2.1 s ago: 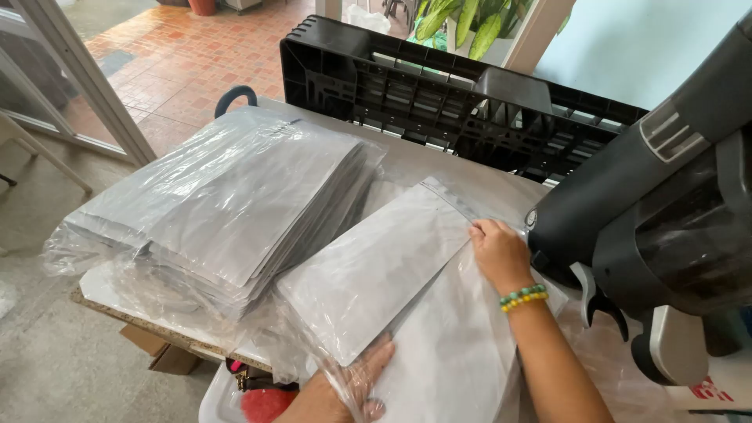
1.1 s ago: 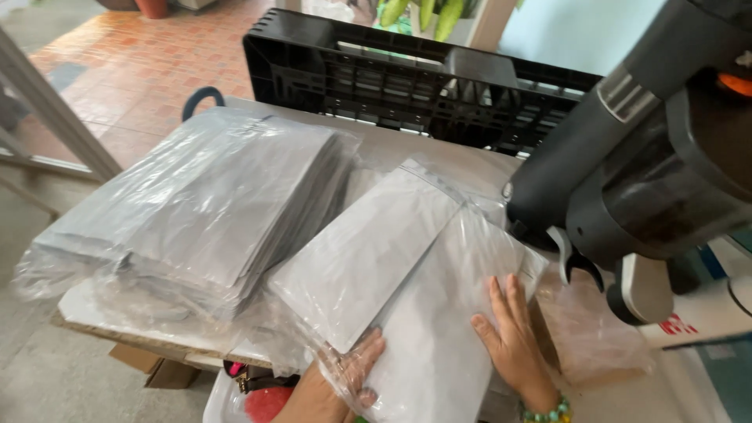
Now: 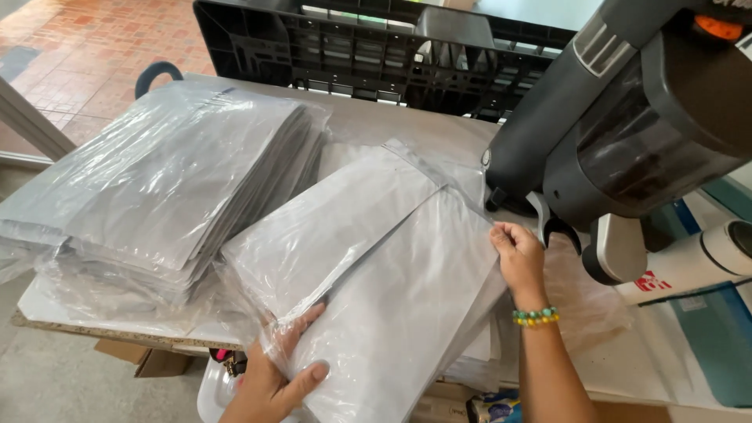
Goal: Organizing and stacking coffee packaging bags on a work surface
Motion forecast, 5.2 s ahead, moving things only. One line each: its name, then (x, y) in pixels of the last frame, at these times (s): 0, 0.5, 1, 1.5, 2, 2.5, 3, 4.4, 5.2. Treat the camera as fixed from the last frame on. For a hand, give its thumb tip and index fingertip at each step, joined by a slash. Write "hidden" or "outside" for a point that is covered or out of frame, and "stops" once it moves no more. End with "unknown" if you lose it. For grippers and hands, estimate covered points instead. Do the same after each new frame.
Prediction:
clear plastic pack of narrow white coffee bags: (370, 273) (377, 269) (374, 272) (372, 277) (386, 275) (393, 275) (398, 269) (389, 287) (385, 276)
left hand: (323, 364)/(319, 309) (322, 339)/(332, 305) (341, 399)/(342, 321) (318, 371)/(338, 322) (320, 341)/(313, 315) (331, 386)/(320, 330) (302, 403)/(324, 330) outside/(344, 341) outside/(373, 350)
right hand: (494, 231)/(495, 227) (494, 224)/(498, 225) (489, 238)/(498, 240) (437, 214)/(434, 213) (443, 210)/(453, 219) (463, 211)/(466, 191) (471, 204)/(467, 183) (487, 274)/(505, 244) (464, 263)/(473, 238)

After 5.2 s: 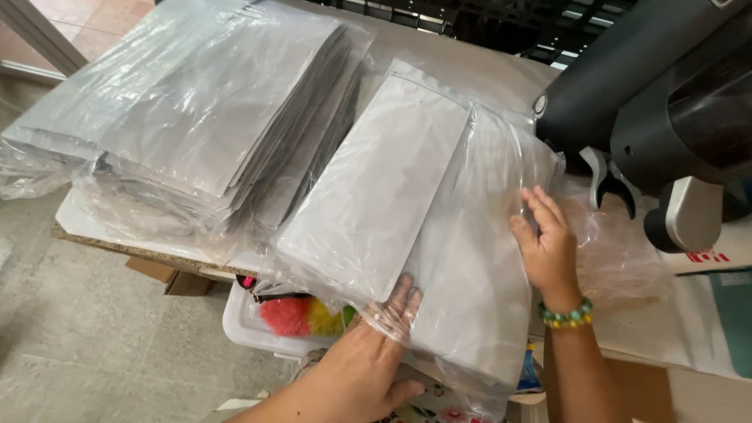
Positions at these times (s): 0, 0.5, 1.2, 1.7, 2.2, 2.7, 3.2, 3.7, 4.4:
clear plastic pack of narrow white coffee bags: (429, 223) (436, 213) (458, 204) (470, 210) (473, 230) (471, 237) (469, 236) (465, 233) (467, 242)
left hand: (419, 392)/(417, 296) (386, 401)/(412, 330) (347, 291)/(363, 246) (504, 132)/(503, 117) (478, 121)/(448, 99) (442, 113)/(434, 121) (443, 115)/(421, 129) (445, 116)/(424, 125) (446, 119)/(419, 134)
right hand: (514, 217)/(525, 192) (395, 364)/(394, 341) (448, 334)/(454, 329) (436, 312)/(451, 296) (471, 316)/(486, 304) (482, 335)/(491, 338) (480, 322)/(496, 323) (475, 330)/(497, 338) (492, 333)/(514, 329)

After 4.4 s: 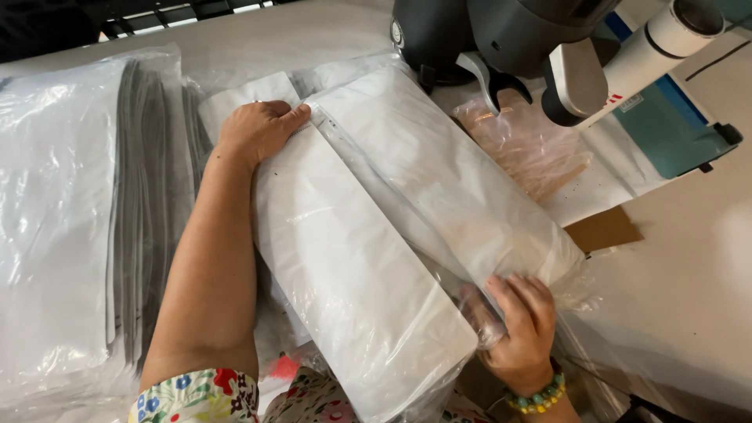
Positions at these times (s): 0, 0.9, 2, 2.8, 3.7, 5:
clear plastic pack of narrow white coffee bags: (397, 221) (391, 221) (391, 222) (397, 221) (391, 220) (314, 227)
left hand: (305, 107)/(291, 133) (297, 110)/(281, 111) (301, 117)/(282, 113) (305, 118)/(286, 114) (302, 117)/(286, 114) (319, 416)/(287, 316)
right hand: (466, 295)/(482, 282) (474, 306)/(447, 278) (456, 282)/(447, 266) (483, 297)/(484, 288) (463, 282)/(457, 260) (319, 339)/(336, 313)

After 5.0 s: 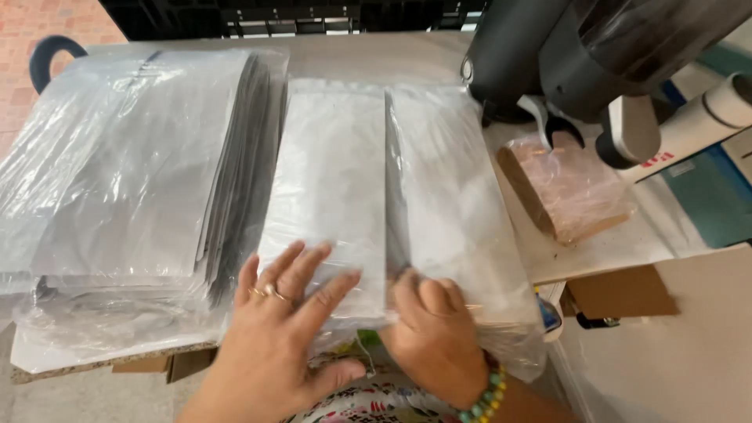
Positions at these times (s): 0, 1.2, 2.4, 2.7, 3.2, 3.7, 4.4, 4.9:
clear plastic pack of narrow white coffee bags: (394, 206) (366, 214) (383, 224) (378, 222) (375, 219) (372, 218) (375, 215) (387, 227)
left hand: (367, 367)/(357, 275) (351, 359)/(370, 338) (404, 351)/(368, 305) (405, 355)/(364, 303) (440, 359)/(382, 274) (438, 337)/(371, 266) (428, 338)/(374, 262) (426, 387)/(396, 314)
right hand: (379, 301)/(393, 286) (429, 234)/(446, 191) (401, 112)/(410, 97) (402, 111)/(412, 97) (398, 115)/(411, 109) (405, 118)/(414, 108) (408, 104)/(426, 115) (485, 313)/(461, 232)

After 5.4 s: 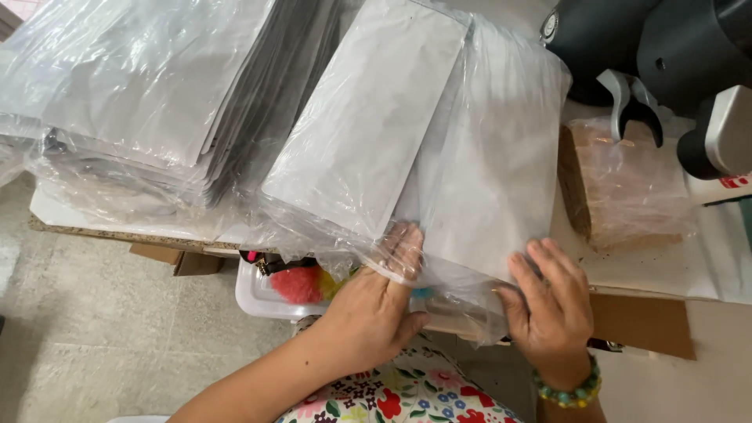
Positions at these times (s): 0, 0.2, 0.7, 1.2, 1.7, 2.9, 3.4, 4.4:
clear plastic pack of narrow white coffee bags: (429, 141) (425, 142) (426, 143) (424, 147) (427, 151) (444, 158) (460, 211) (460, 217)
left hand: (427, 316)/(414, 236) (408, 316)/(411, 253) (412, 316)/(438, 270) (415, 316)/(442, 269) (431, 315)/(457, 276) (346, 241)/(351, 223) (424, 365)/(417, 370) (368, 151)/(338, 113)
right hand: (501, 292)/(514, 260) (473, 321)/(490, 303) (512, 315)/(524, 305) (484, 326)/(514, 317) (464, 329)/(483, 305) (444, 286)/(449, 276) (453, 357)/(461, 343) (570, 329)/(560, 293)

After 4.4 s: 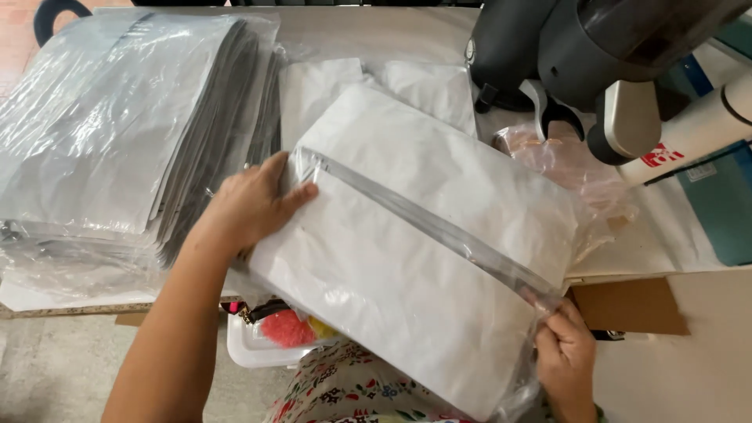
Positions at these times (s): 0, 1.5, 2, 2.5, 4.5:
clear plastic pack of narrow white coffee bags: (417, 235) (379, 287) (385, 293) (374, 286) (375, 278)
left hand: (317, 189)/(288, 158) (203, 325)/(234, 279) (197, 326)/(234, 282) (206, 324)/(238, 280) (238, 309)/(297, 311)
right hand: (544, 324)/(527, 290) (522, 361)/(511, 311) (550, 315)/(537, 315) (489, 306)/(518, 267) (459, 290)/(515, 314)

